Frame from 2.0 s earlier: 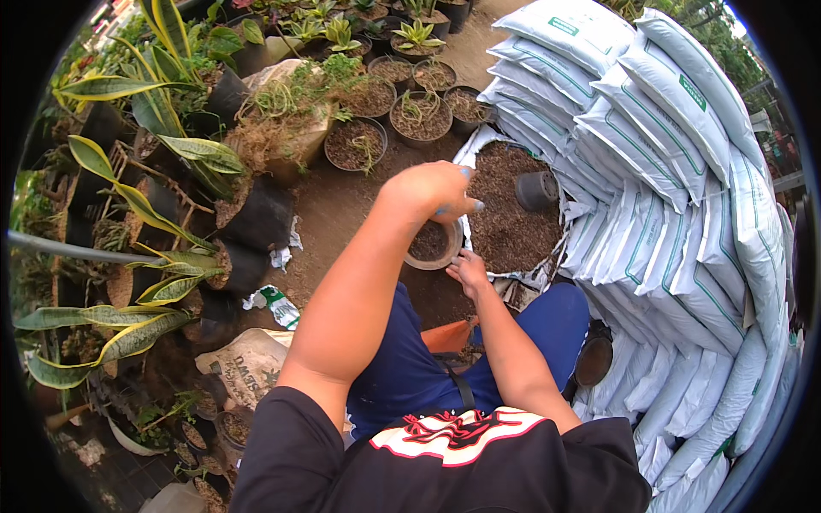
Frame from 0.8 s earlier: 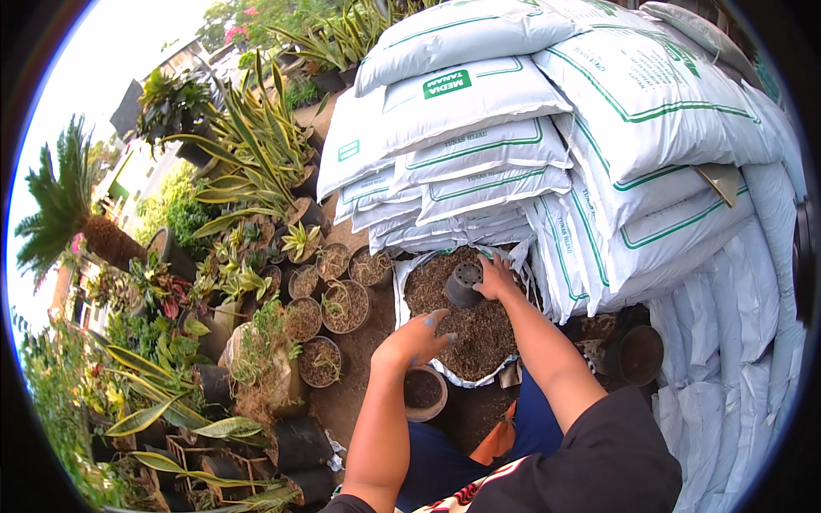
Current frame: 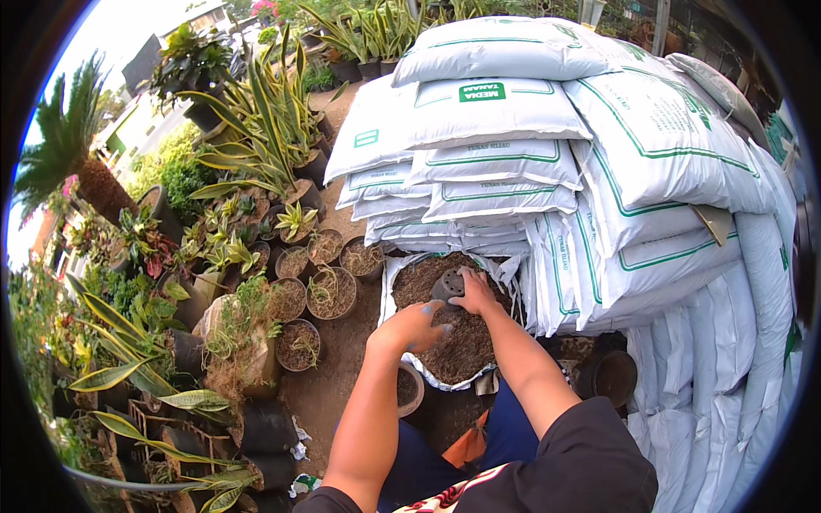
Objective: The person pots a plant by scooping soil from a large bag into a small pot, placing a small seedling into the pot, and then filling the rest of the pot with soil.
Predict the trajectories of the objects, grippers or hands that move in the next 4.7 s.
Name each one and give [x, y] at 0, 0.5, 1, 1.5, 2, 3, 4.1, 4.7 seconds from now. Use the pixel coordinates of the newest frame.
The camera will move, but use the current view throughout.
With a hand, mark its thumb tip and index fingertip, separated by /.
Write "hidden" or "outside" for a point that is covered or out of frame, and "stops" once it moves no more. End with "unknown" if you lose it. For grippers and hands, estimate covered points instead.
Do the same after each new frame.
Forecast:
small black plastic pot: [448, 289] [448, 286] [450, 276] [469, 304] [475, 299] [525, 354] [477, 331] [499, 299]
left hand: [448, 329]/[439, 303] [434, 327]/[425, 298] [417, 305]/[389, 272] [442, 331]/[453, 312] [456, 324]/[456, 285] [440, 364]/[439, 336] [421, 350]/[421, 328] [416, 346]/[416, 324]
right hand: [453, 302]/[461, 272] [451, 291]/[462, 259] [474, 277]/[471, 255] [493, 314]/[484, 290] [500, 300]/[497, 271] [515, 361]/[548, 352] [466, 344]/[497, 324] [496, 312]/[514, 281]

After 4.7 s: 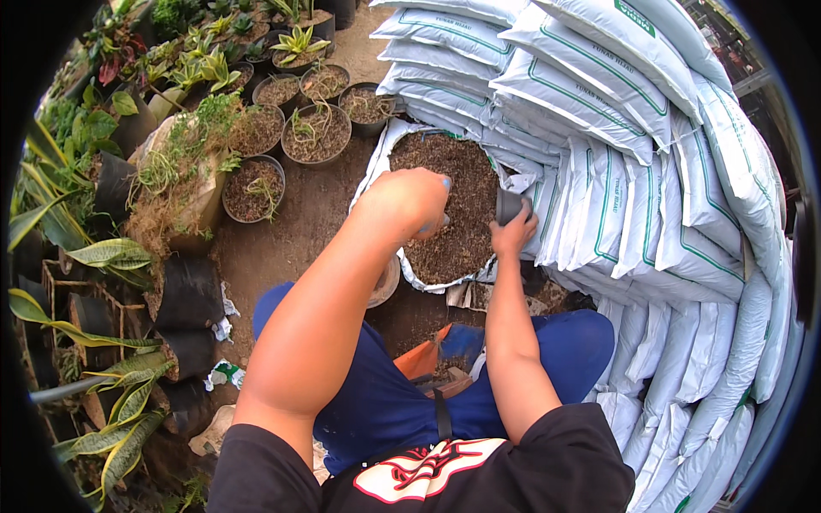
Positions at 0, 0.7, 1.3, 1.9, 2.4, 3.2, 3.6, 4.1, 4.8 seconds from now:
small black plastic pot: [509, 208] [499, 186] [491, 199] [503, 173] [489, 152] [459, 159] [501, 170] [486, 211] [490, 166]
left hand: [434, 222]/[435, 196] [437, 222]/[439, 188] [433, 215]/[434, 183] [463, 225]/[467, 193] [427, 217]/[429, 183] [398, 198]/[400, 167] [428, 214]/[433, 182] [414, 214]/[421, 181] [440, 209]/[446, 173]
right hand: [496, 220]/[530, 197] [491, 210]/[520, 176] [472, 213]/[508, 193] [498, 202]/[525, 160] [488, 175]/[503, 134] [464, 185]/[469, 146] [494, 199]/[517, 162] [470, 223]/[504, 206] [480, 196]/[504, 155]

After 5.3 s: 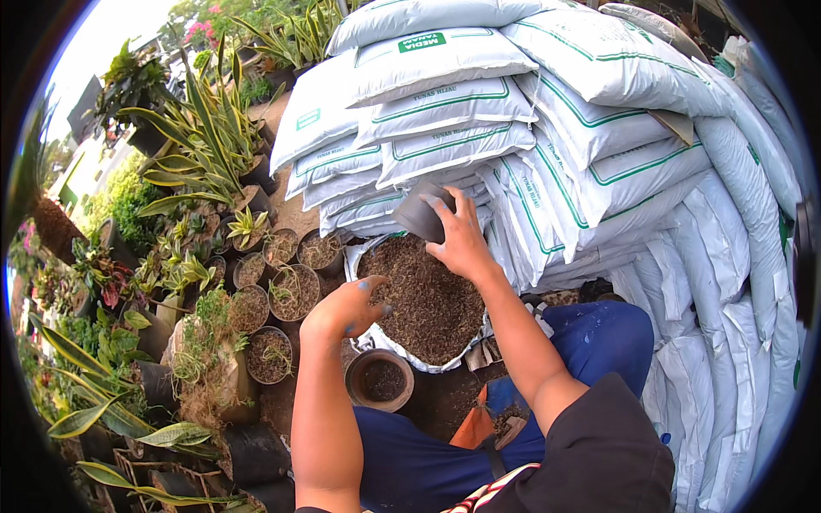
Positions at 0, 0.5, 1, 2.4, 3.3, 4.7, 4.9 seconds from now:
small black plastic pot: [423, 212] [452, 238] [435, 264] [442, 240] [453, 287] [422, 234] [417, 235]
left hand: [390, 311]/[382, 279] [386, 315]/[378, 286] [362, 323]/[354, 296] [384, 318]/[383, 293] [374, 320]/[367, 289] [392, 322]/[386, 291] [395, 322]/[389, 292]
right hand: [433, 245]/[428, 197] [451, 254]/[464, 221] [441, 283]/[441, 251] [446, 258]/[452, 217] [439, 290]/[470, 279] [429, 265]/[425, 224] [428, 265]/[420, 224]

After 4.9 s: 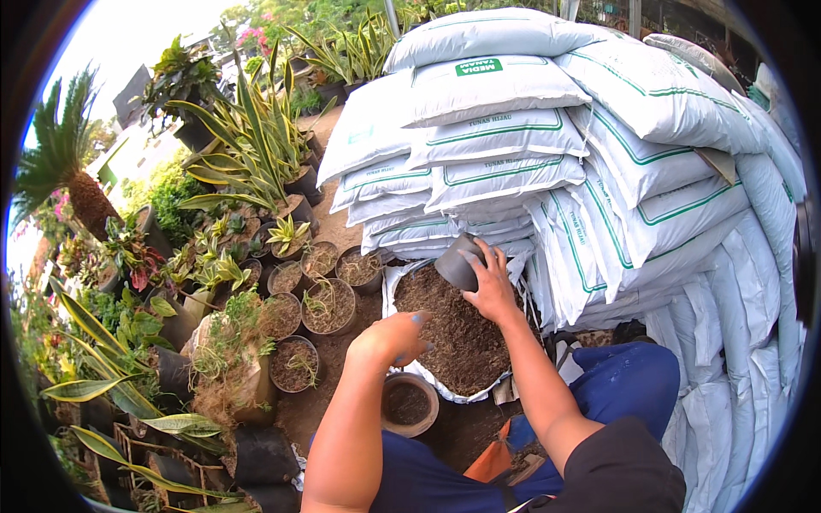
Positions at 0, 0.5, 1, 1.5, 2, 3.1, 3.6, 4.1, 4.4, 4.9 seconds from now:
small black plastic pot: [459, 263] [456, 271] [461, 290] [511, 330] [479, 326] [462, 254] [490, 287] [484, 301] [477, 277] [478, 247]
left hand: [429, 348]/[426, 317] [422, 349]/[423, 316] [426, 345]/[427, 312] [433, 349]/[435, 313] [421, 350]/[420, 318] [388, 368]/[389, 359] [433, 362]/[428, 343] [443, 363]/[435, 352] [432, 341]/[416, 332] [427, 319]/[412, 316]
right hand: [467, 294]/[463, 252] [468, 299]/[461, 263] [482, 311]/[456, 280] [493, 345]/[522, 316] [470, 325]/[499, 319] [463, 284]/[463, 241] [479, 310]/[495, 278] [469, 310]/[500, 296] [469, 301]/[489, 261] [479, 277]/[493, 222]

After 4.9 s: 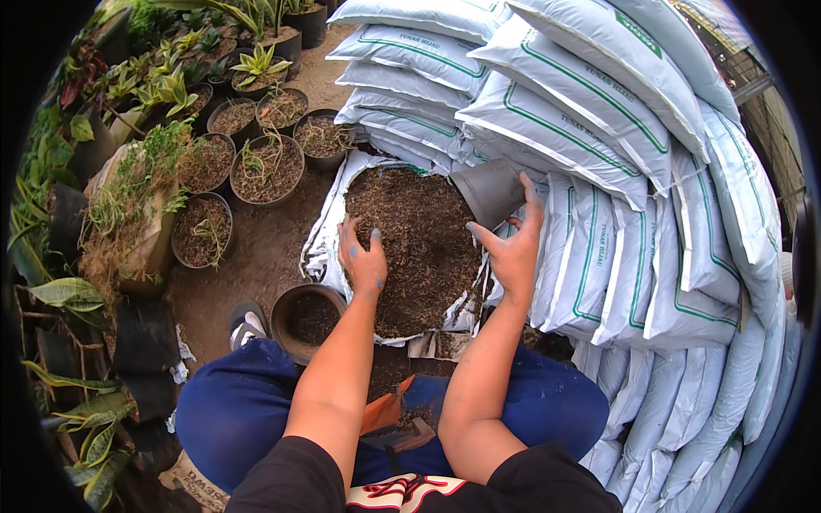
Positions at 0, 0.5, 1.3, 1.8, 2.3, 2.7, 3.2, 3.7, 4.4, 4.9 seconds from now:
small black plastic pot: [489, 192] [477, 225] [467, 217] [492, 236] [456, 269] [456, 261] [471, 231] [495, 205] [453, 214] [447, 243]
left hand: [376, 232]/[360, 220] [418, 238]/[394, 211] [408, 239]/[401, 229] [405, 277]/[384, 248] [407, 273]/[393, 244] [416, 274]/[426, 242] [384, 270]/[365, 241] [366, 260]/[350, 233] [387, 224]/[368, 206] [388, 213]/[384, 209]
right hand: [471, 226]/[522, 177] [462, 238]/[495, 215] [453, 243]/[487, 208] [472, 256]/[511, 231] [439, 277]/[477, 266] [440, 261]/[466, 250] [450, 260]/[494, 223] [470, 247]/[518, 204] [438, 239]/[466, 204] [424, 250]/[464, 238]

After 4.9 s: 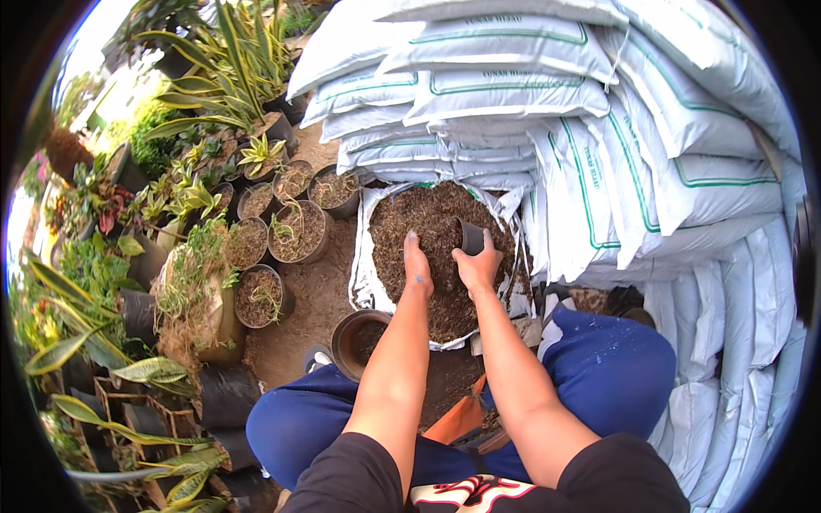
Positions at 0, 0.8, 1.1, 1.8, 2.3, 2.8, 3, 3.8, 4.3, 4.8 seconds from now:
small black plastic pot: [473, 239] [452, 206] [493, 277] [479, 318] [460, 290] [461, 281] [479, 270] [461, 205] [483, 204] [480, 244]
left hand: [411, 232]/[411, 231] [419, 265]/[419, 263] [433, 282]/[417, 274] [434, 272]/[414, 260] [424, 240]/[411, 225] [437, 244]/[430, 237] [437, 246]/[432, 244] [409, 246]/[404, 245] [416, 236]/[396, 232] [438, 234]/[419, 230]
right hand: [454, 252]/[489, 228] [465, 241]/[463, 202] [488, 273]/[526, 252] [478, 286]/[472, 305] [455, 258]/[457, 277] [453, 260]/[467, 263] [467, 258]/[497, 248] [459, 242]/[477, 186] [486, 231]/[490, 184] [469, 263]/[490, 227]

